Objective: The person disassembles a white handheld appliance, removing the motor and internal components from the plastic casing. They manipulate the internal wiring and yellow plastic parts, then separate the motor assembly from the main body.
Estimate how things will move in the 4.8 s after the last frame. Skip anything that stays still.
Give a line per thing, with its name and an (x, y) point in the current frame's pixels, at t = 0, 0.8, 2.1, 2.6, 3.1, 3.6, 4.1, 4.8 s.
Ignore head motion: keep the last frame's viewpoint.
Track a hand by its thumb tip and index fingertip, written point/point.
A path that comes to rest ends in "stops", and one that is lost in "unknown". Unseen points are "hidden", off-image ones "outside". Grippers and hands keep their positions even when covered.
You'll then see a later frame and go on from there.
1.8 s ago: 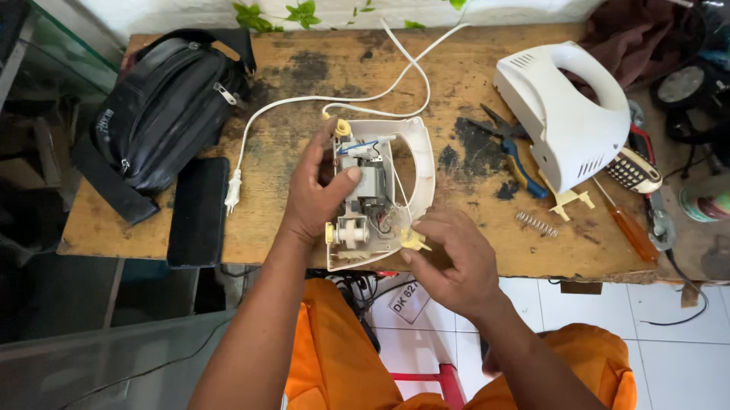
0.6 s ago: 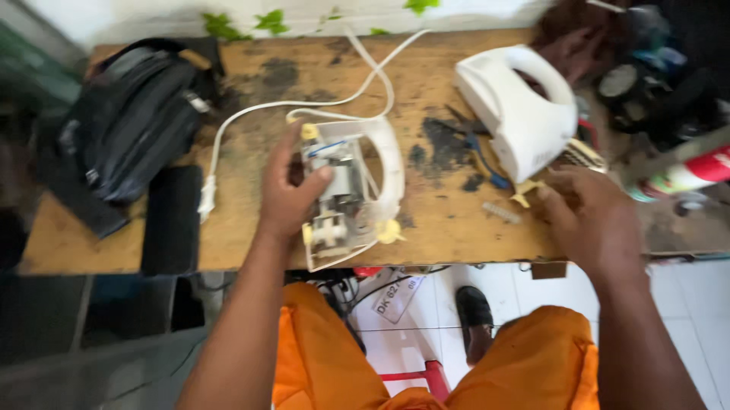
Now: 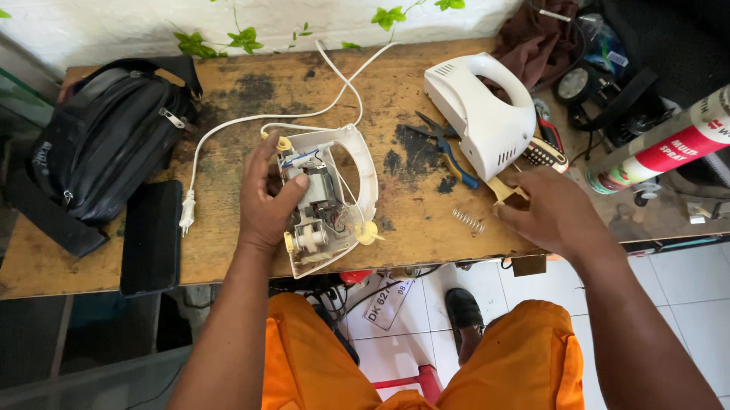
open white mixer casing half with motor: (324, 198) (322, 198) (328, 196) (329, 198) (334, 203) (329, 209) (327, 210) (333, 214)
yellow plastic ejector lever: (503, 191) (502, 216) (421, 178) (422, 173) (433, 164) (428, 167) (424, 168) (428, 174)
round yellow speed switch knob: (367, 232) (367, 232) (367, 232) (369, 236) (358, 263) (334, 280) (330, 281) (330, 284)
left hand: (299, 177)/(276, 134) (298, 177)/(275, 134) (302, 179)/(263, 137) (321, 178)/(292, 161) (321, 191)/(302, 150) (314, 205)/(307, 147) (310, 204)/(306, 146) (312, 212)/(309, 152)
right hand: (499, 208)/(506, 180) (508, 238)/(515, 217) (419, 203)/(434, 175) (415, 203)/(432, 172) (428, 195)/(445, 164) (424, 198)/(441, 167) (423, 199)/(438, 168) (428, 201)/(441, 174)

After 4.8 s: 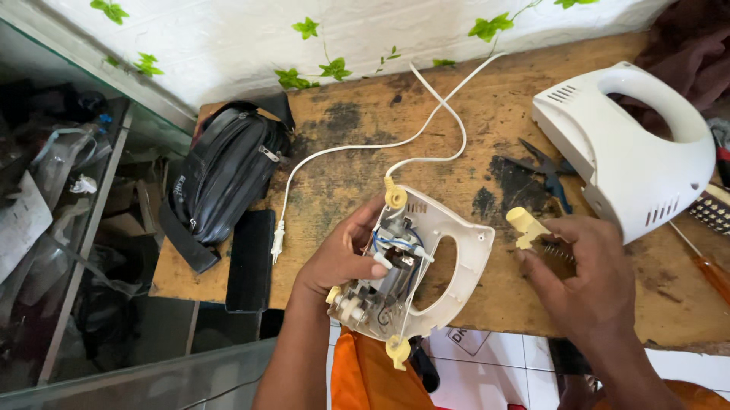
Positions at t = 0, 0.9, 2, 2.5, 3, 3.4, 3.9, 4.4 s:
open white mixer casing half with motor: (408, 266) (373, 257) (408, 254) (411, 252) (414, 251) (411, 244) (415, 245) (411, 252)
yellow plastic ejector lever: (527, 228) (520, 234) (508, 220) (506, 219) (495, 217) stops
white power cord with yellow grommet: (382, 146) (382, 146) (382, 146) (382, 146) (382, 146) (382, 146) (386, 147) (403, 143)
round yellow speed switch knob: (398, 350) (358, 346) (412, 332) (418, 331) hidden hidden hidden hidden
left hand: (385, 267)/(388, 194) (337, 251)/(359, 194) (380, 247)/(372, 185) (394, 242)/(384, 182) (406, 217)/(365, 175) (390, 238)/(366, 182) (369, 202)/(366, 177) (359, 160)/(375, 166)
right hand: (526, 257)/(547, 224) (525, 264)/(543, 228) (511, 251)/(529, 213) (520, 251)/(538, 212) (426, 289)/(438, 250) (390, 272)/(420, 229) (408, 251)/(434, 213) (388, 272)/(414, 225)

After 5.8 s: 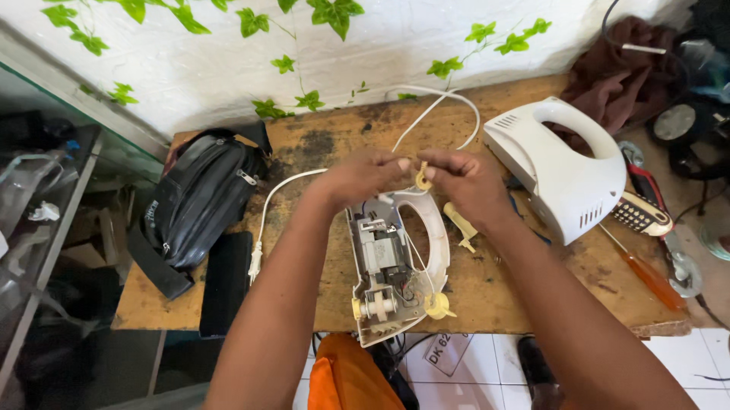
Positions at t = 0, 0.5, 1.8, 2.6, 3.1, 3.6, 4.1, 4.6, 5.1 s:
white power cord with yellow grommet: (399, 142) (385, 162) (386, 162) (387, 162) (385, 162) stops
left hand: (416, 166)/(410, 184) (364, 191)/(375, 188) (370, 195)/(372, 214) (370, 196)/(370, 213) (372, 186)/(376, 185) (395, 213)/(390, 197) (396, 209)/(387, 192) (397, 198)/(387, 190) (372, 219)/(357, 181)
right hand: (429, 172)/(423, 151) (423, 178)/(428, 165) (437, 184)/(415, 170) (429, 191)/(415, 173) (423, 200)/(417, 174) (431, 186)/(416, 172) (424, 200)/(414, 173) (421, 195)/(411, 167) (421, 184)/(415, 153)

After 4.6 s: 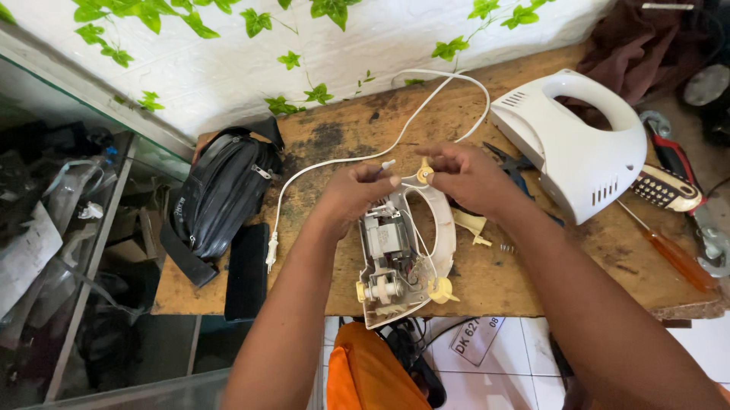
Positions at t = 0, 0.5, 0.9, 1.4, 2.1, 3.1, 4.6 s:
left hand: (403, 182)/(394, 175) (376, 202)/(362, 166) (374, 197)/(372, 176) (374, 198)/(375, 180) (371, 198)/(371, 181) (370, 201)/(374, 184) (368, 203)/(369, 189)
right hand: (428, 178)/(417, 150) (423, 165)/(416, 134) (387, 201)/(380, 186) (399, 215)/(389, 199) (386, 206)/(386, 204) (390, 201)/(392, 195) (449, 302)/(449, 279)

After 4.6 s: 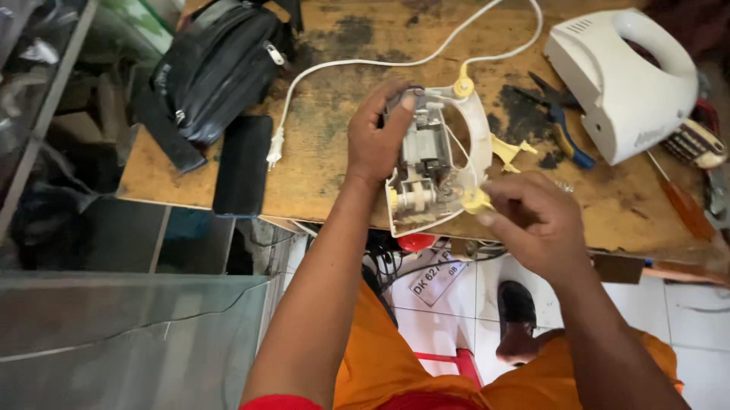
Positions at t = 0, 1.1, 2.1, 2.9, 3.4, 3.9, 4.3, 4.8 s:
round yellow speed switch knob: (476, 202) (481, 196) (482, 183) (487, 183) (474, 195) (478, 190) (486, 197) (486, 197)
left hand: (408, 100)/(409, 86) (411, 99)/(404, 80) (410, 100)/(406, 81) (433, 129)/(432, 102) (437, 173)/(452, 153) (435, 169)/(455, 136) (427, 174)/(447, 149) (431, 169)/(450, 146)
right hand: (480, 214)/(484, 191) (525, 174)/(523, 164) (495, 184)/(499, 178) (495, 184)/(501, 180) (466, 208)/(480, 205) (479, 200)/(490, 196) (496, 94)/(503, 97) (461, 78)/(460, 82)

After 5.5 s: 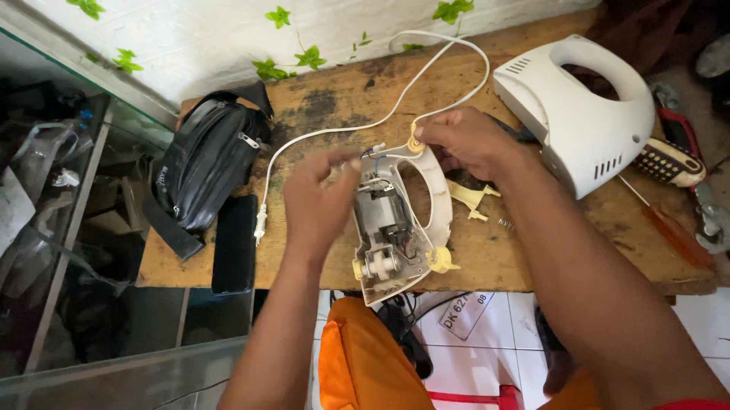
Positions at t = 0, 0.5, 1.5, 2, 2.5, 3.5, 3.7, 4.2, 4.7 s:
metal coil spring: (505, 223) (505, 223) (505, 223) (505, 223) (505, 223) (414, 120) (404, 130) (399, 137) (383, 162)
round yellow speed switch knob: (441, 261) (441, 261) (441, 261) (441, 261) (441, 261) (426, 275) (430, 278) (428, 286) (427, 285)
left hand: (361, 166)/(360, 154) (399, 148)/(388, 151) (413, 147)/(404, 152) (389, 164)/(403, 154) (362, 104)/(384, 132) (381, 200)/(373, 205) (378, 206)/(369, 187) (393, 212)/(377, 181) (394, 209)/(380, 180)
right hand: (414, 135)/(419, 140) (416, 135)/(424, 141) (416, 143)/(422, 147) (428, 111)/(422, 108) (510, 226)/(523, 216) (411, 121)/(417, 99) (412, 121)/(408, 104) (402, 126)/(400, 112) (382, 150)/(384, 141)

